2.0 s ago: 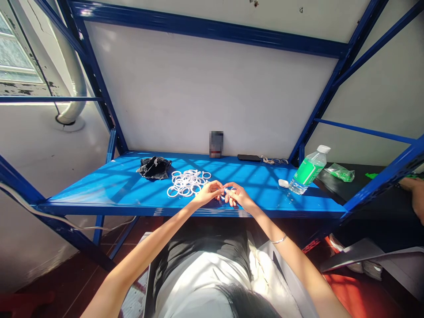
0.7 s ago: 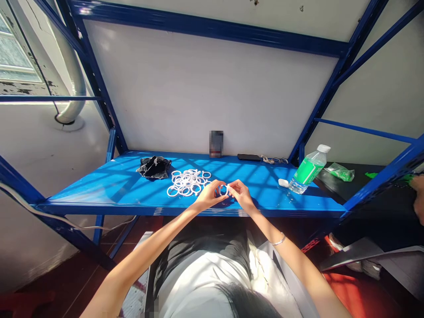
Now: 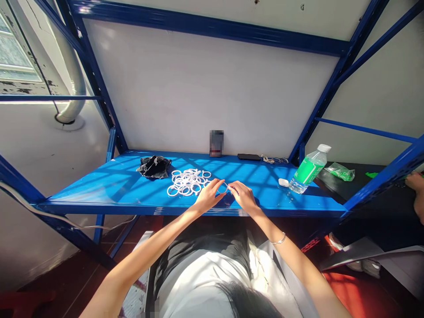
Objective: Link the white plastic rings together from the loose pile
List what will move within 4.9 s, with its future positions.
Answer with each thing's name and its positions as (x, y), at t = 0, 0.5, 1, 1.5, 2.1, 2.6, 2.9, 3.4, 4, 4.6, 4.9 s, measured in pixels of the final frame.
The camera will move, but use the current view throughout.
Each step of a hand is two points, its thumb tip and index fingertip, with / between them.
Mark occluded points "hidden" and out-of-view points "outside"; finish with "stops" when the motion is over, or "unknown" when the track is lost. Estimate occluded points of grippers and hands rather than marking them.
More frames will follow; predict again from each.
white plastic ring: (223, 187) (223, 188) (223, 188) (223, 189) (223, 189) (224, 183) (223, 184) (224, 185) (225, 184) (211, 172) (193, 168)
left hand: (225, 191)/(226, 181) (226, 192)/(226, 182) (226, 193)/(226, 183) (227, 193)/(226, 184) (227, 193)/(226, 184) (225, 188)/(223, 179) (222, 184)/(222, 180) (223, 185)/(224, 183) (224, 186)/(224, 189) (208, 178)/(212, 179) (194, 171)/(194, 174)

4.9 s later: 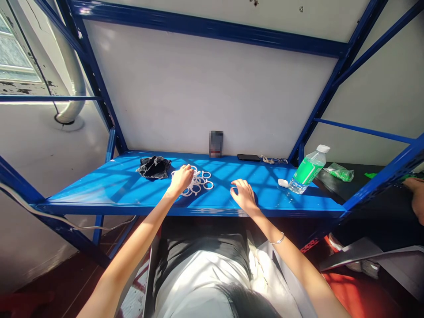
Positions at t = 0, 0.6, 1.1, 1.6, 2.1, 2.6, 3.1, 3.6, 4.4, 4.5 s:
white plastic ring: (234, 191) (233, 191) (230, 194) (226, 195) (222, 190) (222, 187) stops
left hand: (193, 172)/(194, 174) (194, 173)/(194, 173) (213, 184)/(214, 181) (225, 199)/(226, 197) (222, 187)/(220, 190) (220, 183)/(219, 187) (224, 191)/(223, 180) stops

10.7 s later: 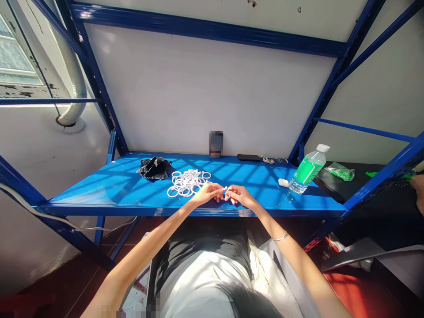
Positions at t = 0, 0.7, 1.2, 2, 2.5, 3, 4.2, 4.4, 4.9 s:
left hand: (224, 190)/(225, 194) (226, 192)/(222, 198) (227, 200)/(222, 203) (227, 195)/(223, 201) (227, 193)/(223, 199) (227, 195)/(223, 201) (226, 190)/(224, 189) (227, 192)/(225, 190) (222, 189)/(221, 191)
right hand: (226, 191)/(227, 195) (227, 191)/(228, 197) (226, 199)/(227, 201) (225, 194)/(226, 199) (225, 193)/(226, 198) (224, 195)/(227, 199) (225, 190)/(228, 195) (226, 190)/(227, 194) (227, 193)/(224, 185)

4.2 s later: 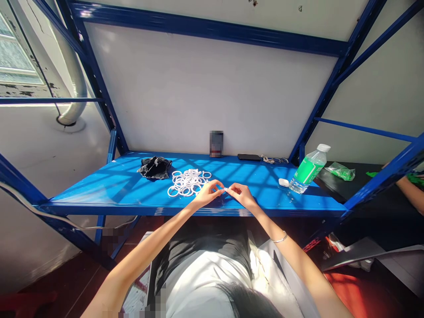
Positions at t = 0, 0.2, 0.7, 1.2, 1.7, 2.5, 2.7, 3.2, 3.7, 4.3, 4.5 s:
left hand: (226, 190)/(225, 189) (227, 191)/(225, 189) (222, 189)/(221, 190) (222, 192)/(221, 195) (223, 192)/(221, 196) (226, 188)/(222, 195) (226, 189)/(223, 198) (226, 190)/(225, 199) (226, 192)/(222, 199) stops
right hand: (226, 189)/(229, 194) (226, 190)/(227, 193) (227, 193)/(225, 184) (225, 196)/(222, 189) (226, 191)/(223, 188) (227, 188)/(226, 189) (227, 188)/(227, 190) (226, 190)/(227, 191) (227, 191)/(227, 196) (227, 194)/(226, 202) (226, 196)/(226, 204)

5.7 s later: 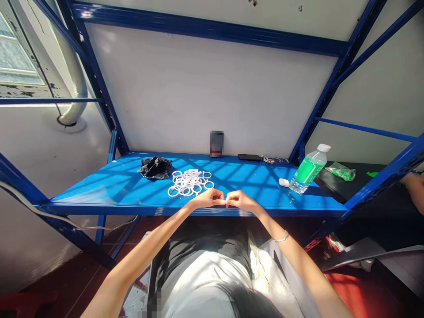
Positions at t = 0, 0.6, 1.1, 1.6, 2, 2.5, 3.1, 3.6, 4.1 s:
white plastic ring: (225, 201) (224, 194) stops
left hand: (229, 203)/(222, 205) (227, 193)/(224, 193) stops
right hand: (224, 203)/(227, 208) (224, 195)/(225, 196) (225, 195)/(224, 195) (226, 192)/(226, 193) (227, 195)/(224, 192) (226, 195)/(222, 184) (227, 195)/(222, 190) (227, 195)/(224, 193) (228, 195)/(225, 195)

